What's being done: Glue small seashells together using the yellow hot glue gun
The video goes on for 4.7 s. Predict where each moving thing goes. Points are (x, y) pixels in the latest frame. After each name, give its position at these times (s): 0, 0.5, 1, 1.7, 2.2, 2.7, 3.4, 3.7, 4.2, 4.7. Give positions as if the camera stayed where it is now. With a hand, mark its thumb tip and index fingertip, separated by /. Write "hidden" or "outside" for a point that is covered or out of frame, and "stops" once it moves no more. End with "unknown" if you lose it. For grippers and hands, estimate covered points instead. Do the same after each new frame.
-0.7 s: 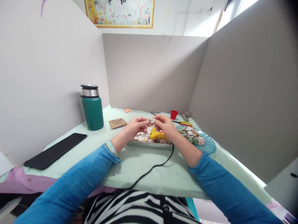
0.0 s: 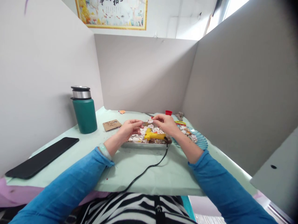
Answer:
yellow hot glue gun: (150, 135) (150, 135) (150, 135) (150, 135) (151, 134) (158, 118) (159, 119) (159, 118) (160, 117) (156, 121)
small glued seashell piece: (150, 121) (184, 131) (181, 130) (182, 129) hidden hidden hidden hidden hidden hidden
small white seashell: hidden hidden hidden hidden hidden hidden hidden (140, 129) (140, 125) (144, 121)
left hand: (144, 123)/(143, 124) (143, 124)/(142, 124) (143, 124)/(142, 125) (144, 124)/(142, 125) (141, 119)/(138, 123) (139, 123)/(138, 125) (137, 137)/(138, 138) (142, 131)/(142, 132) (142, 127)/(143, 125) (143, 123)/(143, 121)
right hand: (154, 121)/(153, 122) (183, 128)/(182, 129) (183, 130)/(181, 130) (183, 126)/(181, 127) (153, 138)/(153, 131) (157, 121)/(158, 125) (154, 127)/(156, 127) (155, 125)/(156, 125) (155, 125)/(155, 125) (151, 129)/(151, 129)

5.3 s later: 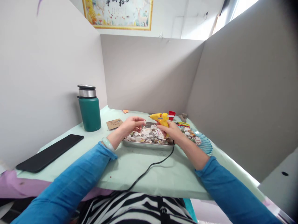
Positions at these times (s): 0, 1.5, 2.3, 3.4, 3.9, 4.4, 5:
left hand: (146, 123)/(145, 122) (148, 137)/(150, 137) (143, 134)/(147, 133) (133, 133)/(136, 131) (132, 133)/(137, 131) (147, 126)/(148, 124) (137, 136)/(139, 135)

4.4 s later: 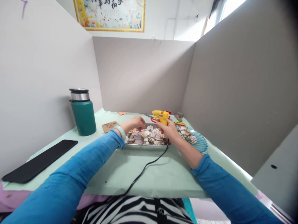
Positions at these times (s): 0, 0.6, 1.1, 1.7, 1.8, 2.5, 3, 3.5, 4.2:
yellow hot glue gun: (162, 116) (162, 117) (161, 117) (161, 118) (162, 118) (159, 122) stops
small white seashell: hidden hidden (140, 129) (141, 126) (140, 125) (139, 122) stops
left hand: (143, 127)/(145, 125) (134, 138)/(136, 137) (142, 130)/(141, 128) (142, 128)/(142, 126) (141, 127)/(141, 124) (139, 122)/(139, 121) stops
right hand: (157, 123)/(158, 122) (156, 123)/(158, 123) (155, 124)/(157, 124) (153, 125)/(155, 126) (155, 124)/(156, 126) (154, 130)/(154, 130) stops

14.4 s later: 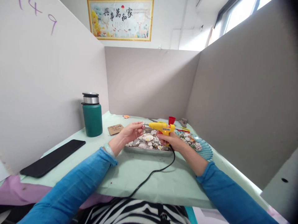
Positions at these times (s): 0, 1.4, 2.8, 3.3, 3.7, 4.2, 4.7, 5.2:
yellow hot glue gun: (164, 128) (164, 128) (150, 141) (147, 142) stops
left hand: (144, 125)/(144, 125) (144, 126)/(144, 125) (140, 121)/(138, 121) (142, 123)/(141, 123) (145, 125)/(144, 125) (149, 128)/(148, 129) (147, 127)/(147, 126) (148, 126)/(145, 126)
right hand: (158, 135)/(158, 136) (157, 135)/(158, 136) (152, 144)/(154, 141) (159, 142)/(155, 142) (157, 130)/(155, 129) (152, 130)/(150, 127) stops

